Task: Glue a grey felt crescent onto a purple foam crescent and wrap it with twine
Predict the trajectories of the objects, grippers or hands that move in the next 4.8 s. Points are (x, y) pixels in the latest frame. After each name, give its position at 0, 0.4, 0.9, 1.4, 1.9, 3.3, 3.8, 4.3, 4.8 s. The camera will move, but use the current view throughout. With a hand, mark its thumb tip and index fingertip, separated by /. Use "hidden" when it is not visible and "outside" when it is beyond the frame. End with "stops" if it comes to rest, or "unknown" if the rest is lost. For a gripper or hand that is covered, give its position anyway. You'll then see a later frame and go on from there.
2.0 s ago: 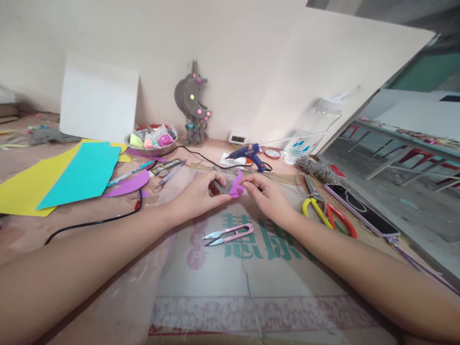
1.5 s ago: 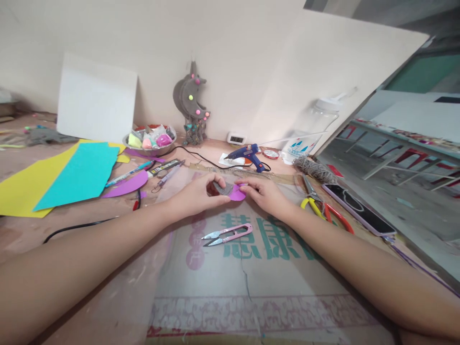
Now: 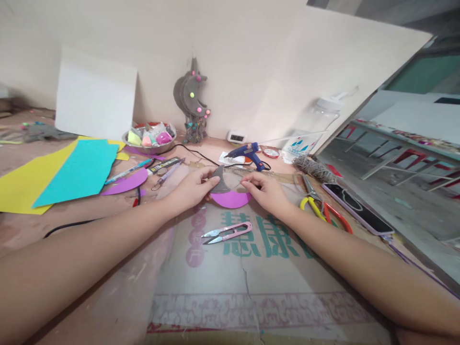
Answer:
purple crescent with grey wrapped end: (228, 196) (229, 199) (232, 199) (233, 200) (234, 201) (235, 180) (230, 177) (230, 178) (228, 193)
pink thread snips: (228, 232) (228, 232) (228, 232) (228, 232) (228, 232) (228, 232) (226, 233) (236, 193) (236, 215)
left hand: (224, 178)/(227, 176) (225, 179)/(228, 179) (224, 178)/(226, 181) (223, 180)/(224, 176) (223, 182)/(223, 180) (226, 176)/(222, 183) (218, 167)/(212, 187) (218, 168)/(211, 188) (226, 181)/(214, 195)
right hand: (243, 183)/(242, 186) (246, 179)/(247, 182) (246, 178)/(245, 180) (238, 186)/(232, 180) (236, 187)/(239, 189) (245, 178)/(246, 192) (236, 231)/(236, 216) (242, 197)/(233, 192) (239, 197)/(227, 191)

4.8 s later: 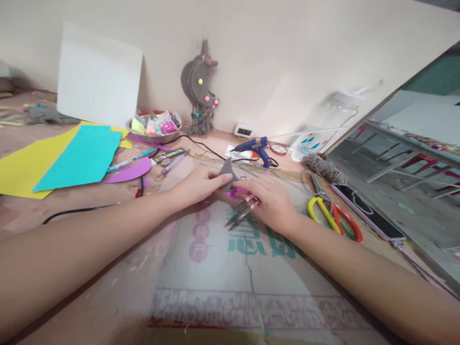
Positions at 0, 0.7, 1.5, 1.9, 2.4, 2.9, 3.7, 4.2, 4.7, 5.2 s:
pink thread snips: (242, 211) (267, 225) (249, 190) (252, 192) (250, 191) (244, 183) stops
left hand: (234, 176)/(221, 189) (232, 172)/(218, 187) stops
right hand: (246, 193)/(234, 186) (249, 204)/(247, 207) (246, 194)/(246, 176) (245, 194)/(243, 174) (245, 197)/(245, 176) (252, 186)/(241, 170) (254, 186)/(236, 176) (255, 186)/(238, 174) (246, 188)/(244, 180) (245, 188)/(244, 181)

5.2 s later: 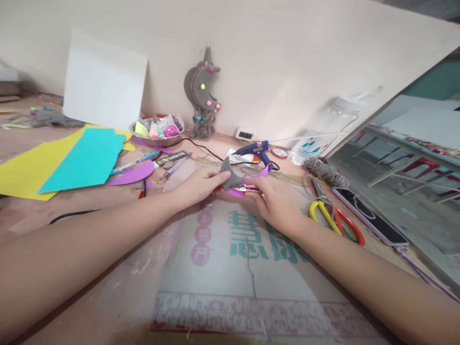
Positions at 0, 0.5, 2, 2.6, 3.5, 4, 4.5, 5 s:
purple crescent with grey wrapped end: (238, 185) (238, 186) (240, 181) (242, 181) (245, 186) (229, 189) (229, 196) (228, 198)
pink thread snips: (244, 189) (245, 189) (250, 197) (241, 207) (238, 220) stops
strand of grey twine: hidden hidden hidden hidden hidden (231, 196) (235, 203) (239, 206)
right hand: (247, 192)/(246, 185) (247, 192)/(245, 184) (249, 203)/(246, 190) (242, 214)/(240, 201) (249, 193)/(245, 191) (254, 187)/(249, 184) (244, 189)/(244, 196) (251, 181)/(254, 193)

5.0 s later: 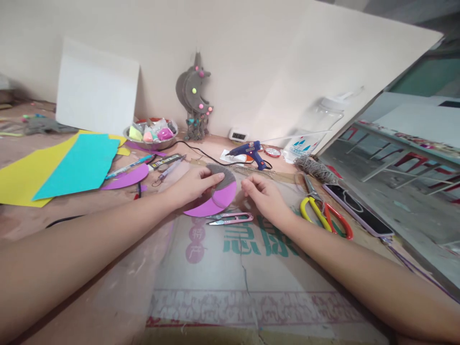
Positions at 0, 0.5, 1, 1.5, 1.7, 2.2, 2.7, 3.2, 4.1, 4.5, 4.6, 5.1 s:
strand of grey twine: (231, 204) (234, 197) (245, 177) (238, 187) (236, 189) (237, 190) (241, 177) (242, 201) (236, 192) (236, 191) (236, 192) (238, 188)
left hand: (227, 175)/(213, 189) (227, 177)/(213, 189) (226, 175)/(213, 187) (226, 174)/(213, 187) (226, 174)/(213, 188) (226, 174)/(213, 188) (226, 174)/(213, 187) (225, 173)/(212, 186) (228, 171)/(242, 182) (224, 169)/(234, 175) (226, 167)/(239, 175) (225, 171)/(232, 179)
right hand: (242, 180)/(245, 192) (236, 186)/(240, 195) (263, 167)/(259, 185) (243, 179)/(245, 188) (243, 180)/(238, 190) (243, 181)/(240, 190) (248, 178)/(245, 182) (246, 198)/(247, 200) (237, 189)/(240, 192) (243, 181)/(244, 185) (240, 186)/(243, 188) (248, 177)/(248, 176)

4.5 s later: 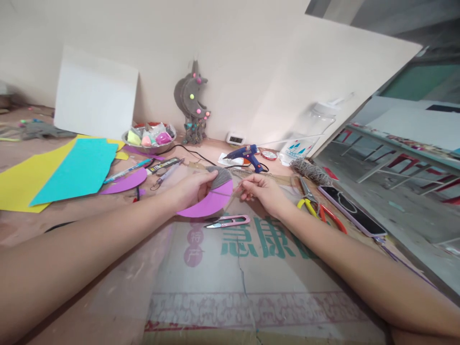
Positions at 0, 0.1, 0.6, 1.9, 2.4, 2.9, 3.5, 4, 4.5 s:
blue hot glue gun: (244, 152) (244, 152) (244, 152) (244, 152) (244, 152) (244, 152) (244, 152) (243, 155) (269, 157)
strand of grey twine: (233, 194) (232, 195) (235, 191) (243, 189) stops
left hand: (221, 172)/(231, 178) (223, 171)/(235, 179) (222, 174)/(229, 182) (215, 171)/(216, 171) (216, 170)/(220, 173) (219, 172)/(211, 183) (220, 176)/(212, 184) (221, 175)/(214, 183) (215, 168)/(208, 176)
right hand: (240, 184)/(241, 188) (237, 189)/(240, 191) (245, 180)/(244, 179) unknown

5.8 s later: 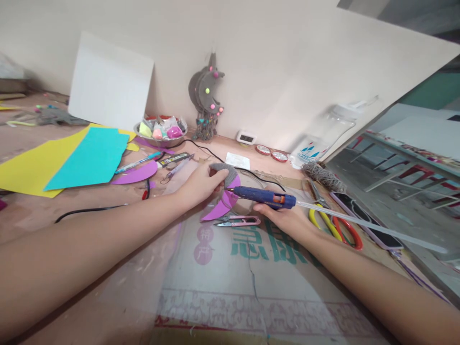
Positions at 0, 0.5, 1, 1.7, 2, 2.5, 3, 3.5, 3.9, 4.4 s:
blue hot glue gun: (264, 197) (264, 198) (265, 197) (265, 197) (266, 197) (268, 195) (268, 193) (268, 192) stops
right hand: (253, 203)/(260, 204) (254, 204)/(262, 206) (254, 203)/(262, 206) (254, 203)/(262, 206) (255, 202)/(262, 206) (257, 200)/(261, 203) (258, 198)/(257, 198) (258, 198)/(258, 198) (259, 196)/(260, 196) (260, 194)/(259, 193)

